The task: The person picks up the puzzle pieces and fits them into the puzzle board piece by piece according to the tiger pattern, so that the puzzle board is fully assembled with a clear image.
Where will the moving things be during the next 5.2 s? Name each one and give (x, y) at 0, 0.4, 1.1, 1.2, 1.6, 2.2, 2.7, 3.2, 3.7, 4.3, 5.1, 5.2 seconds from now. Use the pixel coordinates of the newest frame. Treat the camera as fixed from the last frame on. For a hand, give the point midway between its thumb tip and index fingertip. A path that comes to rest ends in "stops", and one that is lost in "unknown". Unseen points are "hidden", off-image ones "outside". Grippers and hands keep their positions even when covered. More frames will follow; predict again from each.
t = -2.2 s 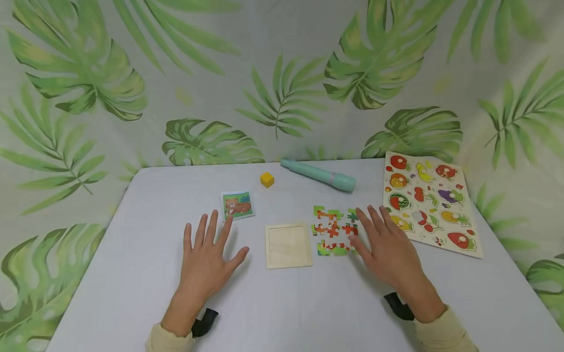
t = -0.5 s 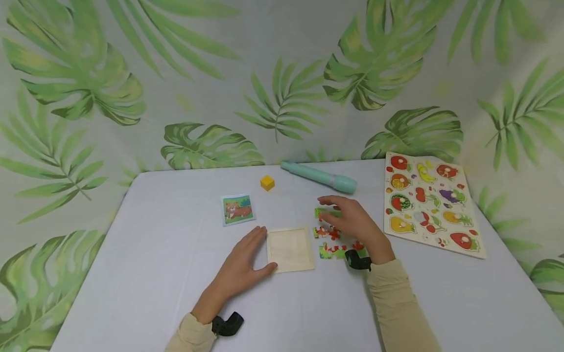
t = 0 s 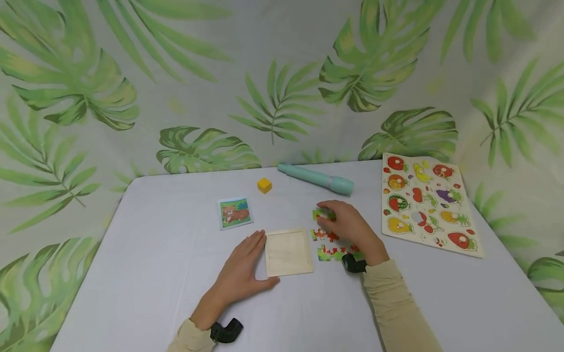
green and orange corner puzzle piece: (318, 215) (318, 216) (318, 217) (319, 217) (318, 218) (319, 216) (317, 214) (309, 218) (304, 219) (292, 226) (283, 233) (282, 234)
right hand: (320, 213) (320, 214) (322, 216) (322, 214) (322, 216) (323, 214) (321, 213) (314, 216) (308, 219) (297, 225) (287, 231) (285, 231)

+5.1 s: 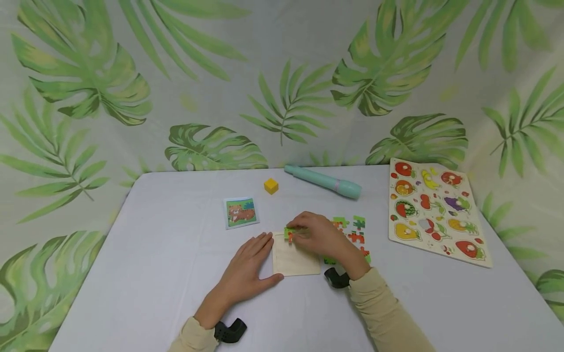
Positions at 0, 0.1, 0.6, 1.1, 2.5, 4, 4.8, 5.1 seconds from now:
green and orange corner puzzle piece: (290, 235) (289, 235) (283, 240) stops
right hand: (293, 232) (292, 232) (288, 237) (285, 239) (284, 240) (291, 232) (302, 226) (310, 222)

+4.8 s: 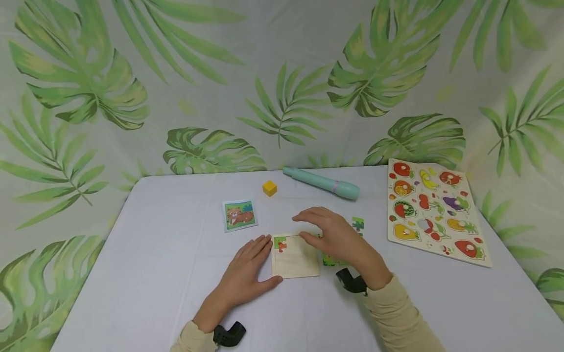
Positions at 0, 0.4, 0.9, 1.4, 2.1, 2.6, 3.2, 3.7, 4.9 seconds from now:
right hand: (300, 228) (308, 223) (320, 219) (328, 217) (339, 219) stops

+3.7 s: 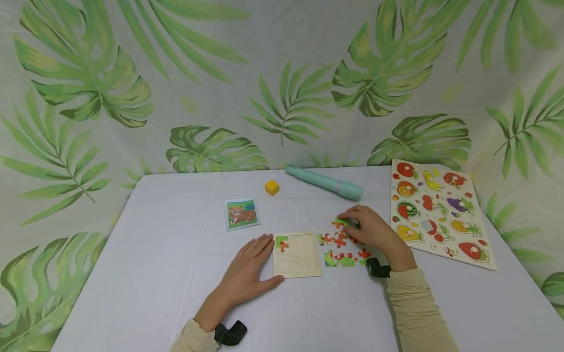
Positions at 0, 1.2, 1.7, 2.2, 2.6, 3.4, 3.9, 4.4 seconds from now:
green and orange edge puzzle piece: (340, 224) (340, 223) (340, 221) (339, 221) (338, 220) (326, 221) (319, 224) (312, 228)
right hand: (344, 223) (343, 222) (344, 220) (343, 220) (341, 219) (330, 221) (322, 224) (316, 227)

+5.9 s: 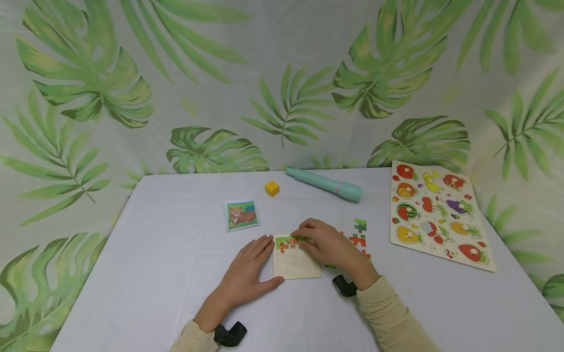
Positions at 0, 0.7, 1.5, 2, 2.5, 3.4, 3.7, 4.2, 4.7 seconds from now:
right hand: (299, 240) (297, 243) (297, 243) (297, 243) (297, 239) (307, 232) (313, 229) (325, 223) (336, 218)

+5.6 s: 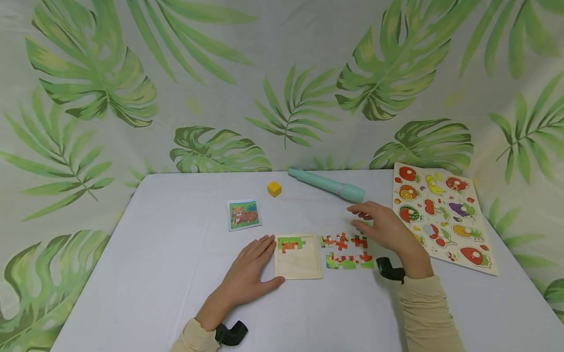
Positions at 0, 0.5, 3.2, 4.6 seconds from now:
green and blue corner puzzle piece: (362, 224) (362, 224) (363, 226) (351, 224)
right hand: (353, 217) (359, 219) (363, 225) (352, 225)

